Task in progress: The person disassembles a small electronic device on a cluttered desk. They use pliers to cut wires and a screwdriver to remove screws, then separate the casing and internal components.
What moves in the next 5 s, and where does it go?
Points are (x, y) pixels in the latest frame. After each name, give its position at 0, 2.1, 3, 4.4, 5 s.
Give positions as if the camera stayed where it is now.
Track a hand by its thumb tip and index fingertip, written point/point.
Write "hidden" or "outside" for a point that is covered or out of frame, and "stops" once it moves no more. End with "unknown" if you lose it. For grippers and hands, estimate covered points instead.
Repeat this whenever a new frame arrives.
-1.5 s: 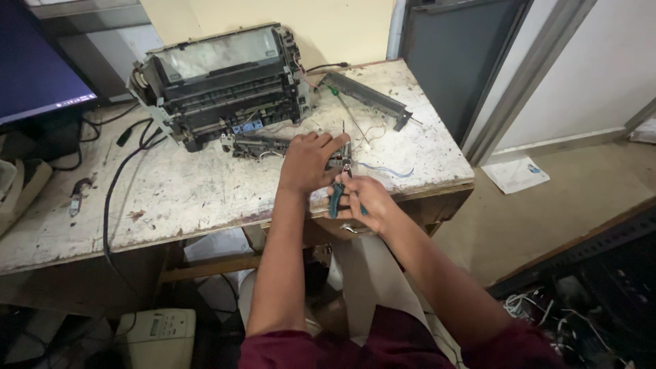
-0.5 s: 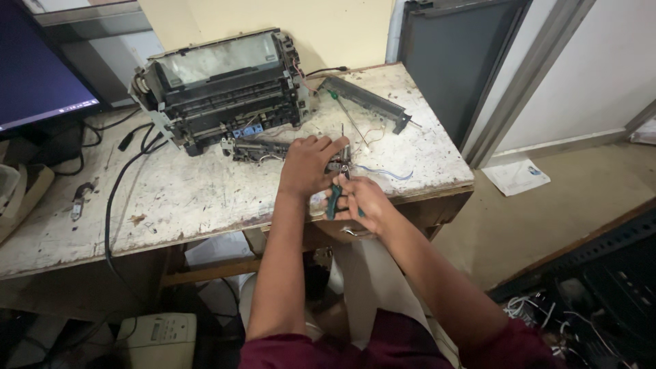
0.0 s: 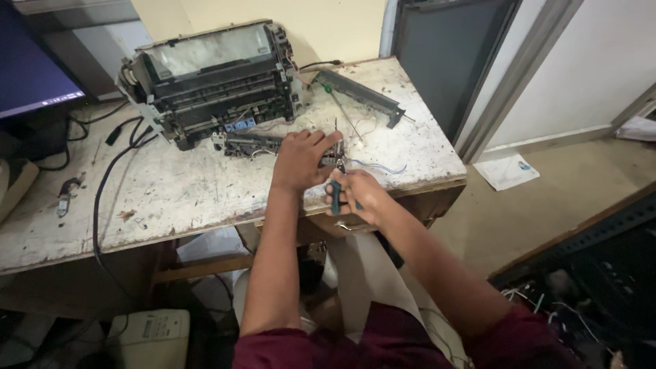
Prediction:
teal-handled pliers: (341, 189) (378, 123) stops
green-handled screwdriver: (342, 109) (342, 109) (342, 109) (421, 124) (418, 121)
left hand: (332, 168)/(339, 134) (329, 163)/(329, 129) (335, 165)/(334, 129) (337, 165)/(336, 128) (339, 159)/(329, 124)

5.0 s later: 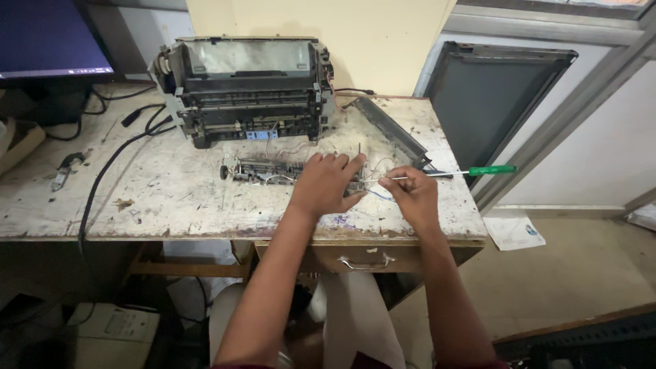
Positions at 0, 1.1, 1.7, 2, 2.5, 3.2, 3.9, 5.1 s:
green-handled screwdriver: (451, 173) (444, 182) (447, 206) (447, 204) (446, 193) (434, 176) (436, 186) (429, 176)
right hand: (382, 180)/(387, 179) (406, 179)/(399, 169) (375, 181)/(377, 182) (373, 181)/(375, 184) (360, 179)/(372, 184) (363, 183)/(368, 186) (368, 182)/(371, 185) (365, 186)/(370, 188)

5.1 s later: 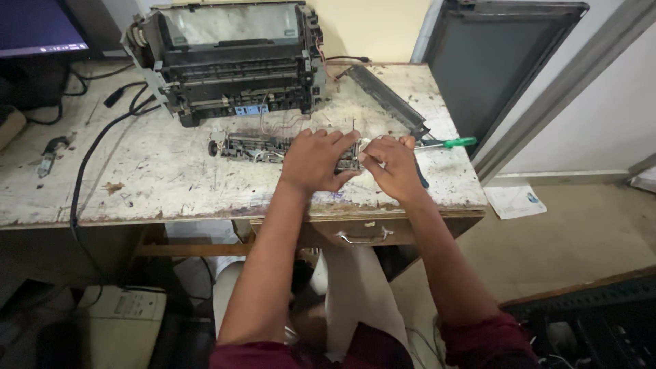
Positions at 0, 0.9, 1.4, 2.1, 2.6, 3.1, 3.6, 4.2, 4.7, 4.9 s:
green-handled screwdriver: (425, 147) (439, 134) (433, 179) (440, 167) (421, 147) (423, 148) (423, 144) (423, 148) (430, 137) (435, 142)
right hand: (360, 160)/(364, 162) (362, 164)/(380, 145) (367, 161)/(372, 158) (362, 162)/(369, 161) (352, 173)/(364, 162) (351, 174)/(365, 163) (352, 174)/(366, 163) (353, 174)/(366, 164) (351, 176)/(375, 167) (350, 175)/(373, 159)

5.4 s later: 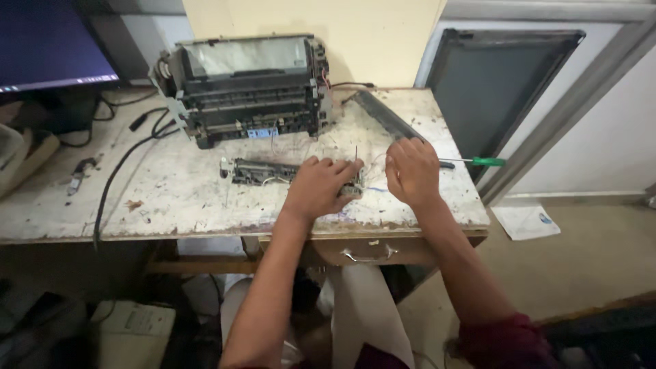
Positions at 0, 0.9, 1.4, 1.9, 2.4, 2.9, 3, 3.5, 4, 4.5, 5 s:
green-handled screwdriver: (451, 160) (399, 133) (364, 146) (369, 151) stops
printer fuser roller assembly: (291, 175) (286, 174) (297, 188) (277, 216) (279, 203) (305, 172) stops
small black lever: hidden (344, 150) (299, 190) (250, 235) (180, 202) (147, 193) (141, 191) (109, 182) (109, 182) (109, 182) hidden
small silver metal bracket: hidden hidden (318, 214) (285, 263) (225, 242) (244, 182) (243, 182) (239, 182) (239, 184) (207, 173) hidden
black power cable: (109, 181) (109, 181) (109, 181) (109, 181) (109, 181) (95, 184) (89, 181) (68, 199) stops
left hand: (357, 197)/(360, 161) (349, 196)/(349, 158) (322, 222)/(300, 189) (274, 276)/(268, 251) (205, 250)/(192, 207) (163, 193)/(140, 183) (160, 186)/(132, 181) (223, 177)/(223, 163) (233, 170)/(233, 169) (218, 158)/(218, 158) (138, 176)/(129, 169)
right hand: (390, 158)/(391, 158) (405, 149)/(398, 144) (391, 167)/(390, 165) (320, 186)/(281, 170) (305, 211)/(275, 186) (314, 192)/(307, 154) (313, 192)/(306, 154) (310, 198)/(305, 157) stops

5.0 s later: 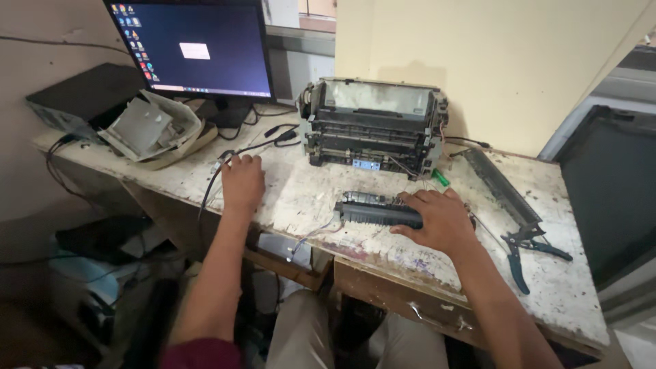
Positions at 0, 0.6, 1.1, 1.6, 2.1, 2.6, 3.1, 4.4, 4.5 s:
printer fuser roller assembly: (398, 214) (404, 213) (394, 220) (341, 196) (340, 216) (325, 222) (332, 171) (325, 192) (328, 191)
left hand: (264, 175)/(260, 168) (390, 223)/(386, 199) (410, 243)/(410, 204) (359, 218)/(353, 176) (353, 237)/(359, 204) (340, 241)/(342, 206) (317, 187)/(344, 160) (327, 188)/(322, 175) (330, 189)/(323, 174)
right hand: (394, 232)/(402, 198) (500, 174)/(498, 183) (511, 176)/(507, 185) (439, 196)/(454, 171) (415, 212)/(397, 195) (432, 192)/(429, 187) (430, 195)/(433, 185) (400, 209)/(397, 208) (408, 202)/(401, 204)

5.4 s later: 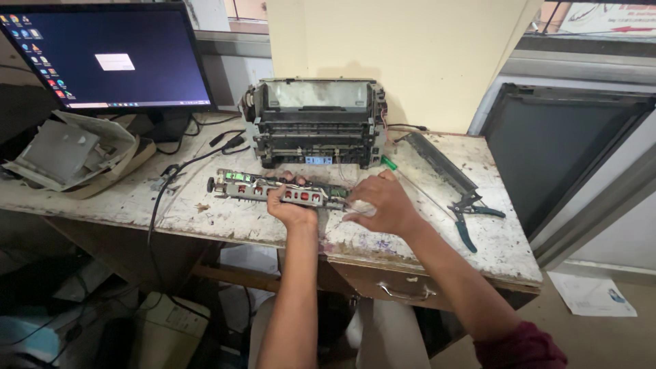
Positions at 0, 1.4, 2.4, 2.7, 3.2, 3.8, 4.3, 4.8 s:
left hand: (283, 187)/(273, 174) (288, 184)/(280, 169) (279, 186)/(272, 173) (280, 185)/(272, 173) (282, 184)/(274, 171) (286, 183)/(279, 170) (287, 182)/(281, 169) (287, 184)/(286, 168)
right hand: (346, 217)/(351, 202) (358, 192)/(360, 188) (356, 190)/(358, 188) (357, 192)/(357, 184) (352, 204)/(359, 184) (355, 192)/(349, 186) (351, 194)/(356, 193) (354, 192)/(360, 186)

